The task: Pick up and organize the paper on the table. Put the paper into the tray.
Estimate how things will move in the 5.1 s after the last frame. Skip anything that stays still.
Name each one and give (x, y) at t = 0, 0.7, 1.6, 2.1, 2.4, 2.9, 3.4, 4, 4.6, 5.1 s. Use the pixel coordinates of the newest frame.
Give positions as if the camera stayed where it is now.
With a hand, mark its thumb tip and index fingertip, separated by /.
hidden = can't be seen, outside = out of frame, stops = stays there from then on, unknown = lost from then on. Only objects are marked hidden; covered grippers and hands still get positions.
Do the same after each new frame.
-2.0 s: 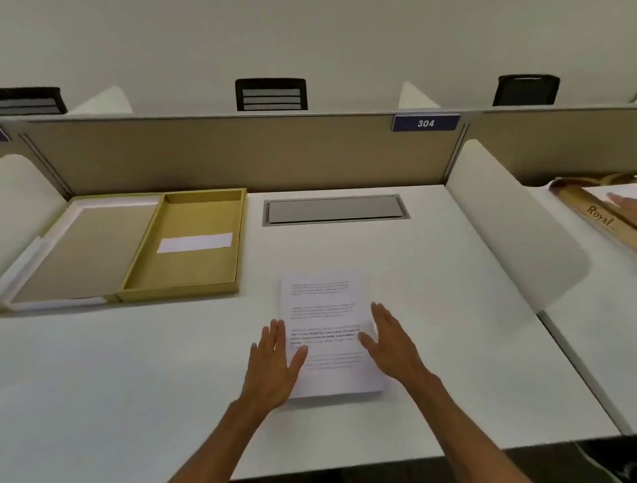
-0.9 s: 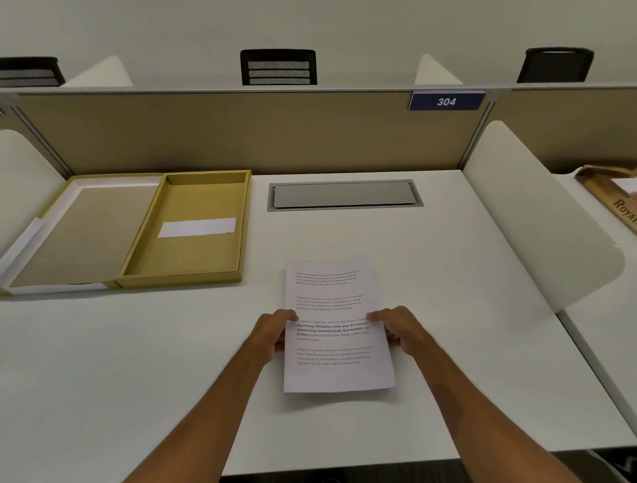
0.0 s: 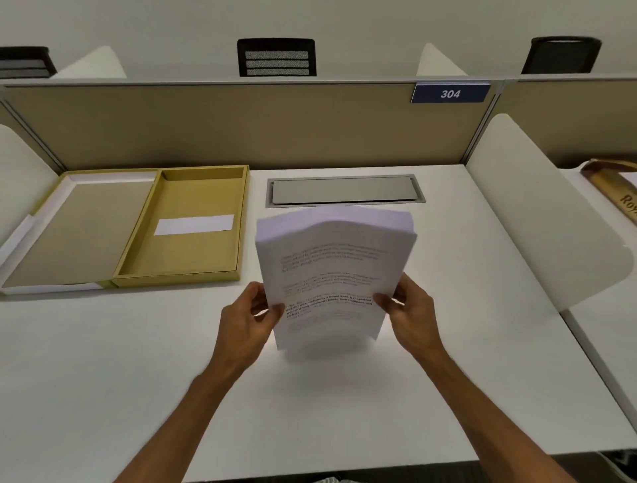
stack of printed white paper: (331, 286) (324, 302) (321, 306) (325, 300) (324, 298) (320, 292) (319, 296) (320, 294) (270, 275) (181, 220)
left hand: (283, 306)/(278, 294) (269, 316)/(270, 293) (289, 306)/(260, 265) (258, 250)/(257, 256) (252, 249)/(257, 258) (267, 259)/(261, 253) (273, 293)/(261, 266) (263, 313)/(269, 297) (217, 275)/(219, 264) (133, 213)/(139, 211)
right hand: (377, 298)/(376, 279) (375, 311)/(369, 288) (360, 298)/(380, 267) (395, 258)/(381, 258) (389, 249)/(380, 259) (383, 260)/(380, 255) (356, 298)/(375, 264) (373, 302)/(367, 289) (321, 262)/(320, 247) (230, 211)/(233, 204)

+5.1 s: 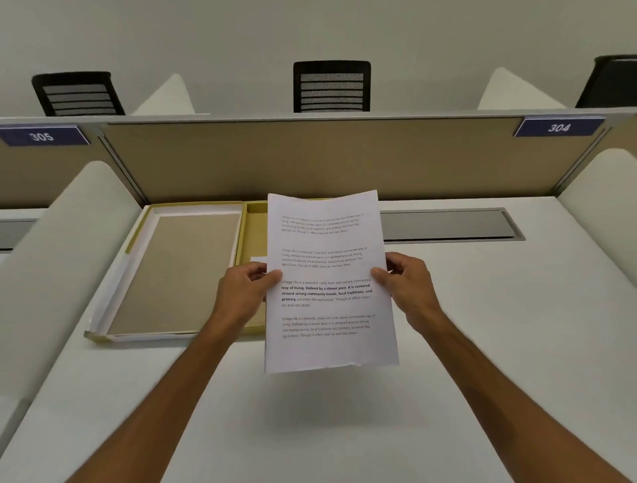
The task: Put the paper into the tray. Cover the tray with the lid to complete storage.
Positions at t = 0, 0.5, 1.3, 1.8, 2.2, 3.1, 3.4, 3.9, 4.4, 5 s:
stack of printed white paper: (327, 280) (292, 243) (287, 257) stops
left hand: (278, 272)/(280, 269) (257, 237)/(256, 240) (254, 249)/(251, 252) (260, 252)/(253, 252) (262, 258)/(261, 260) (274, 311)/(254, 257) (269, 305)/(250, 254) (272, 304)/(250, 252) (260, 296)/(243, 269) (200, 331)/(199, 344)
right hand: (374, 269)/(371, 258) (328, 233)/(330, 236) (318, 246)/(323, 248) (316, 249)/(321, 251) (304, 256)/(313, 257) (294, 220)/(300, 211) (284, 218)/(296, 218) (283, 219)/(297, 219) (287, 248)/(295, 239) (272, 336)/(284, 331)

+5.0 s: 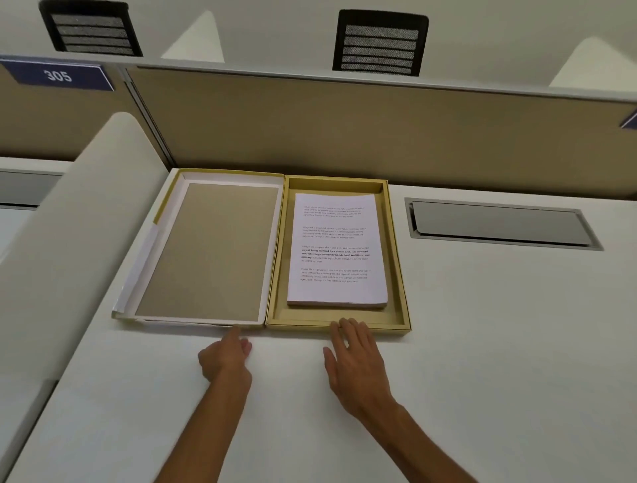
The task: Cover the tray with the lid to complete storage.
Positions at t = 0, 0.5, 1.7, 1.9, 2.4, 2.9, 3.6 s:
yellow box lid: (209, 249) (202, 244) (330, 241) (333, 245) (338, 249) (338, 250) (335, 259)
left hand: (242, 324)/(238, 337) (241, 323)/(222, 318) (292, 349)/(286, 316) (298, 360)/(289, 323) (308, 338)/(296, 323) (303, 301)/(291, 285) (298, 231)/(287, 212)
right hand: (330, 343)/(337, 335) (333, 343)/(337, 338) (339, 342)/(360, 313) (398, 310)/(409, 316) (412, 314)/(404, 322) (401, 298)/(410, 284) (372, 220)/(384, 208)

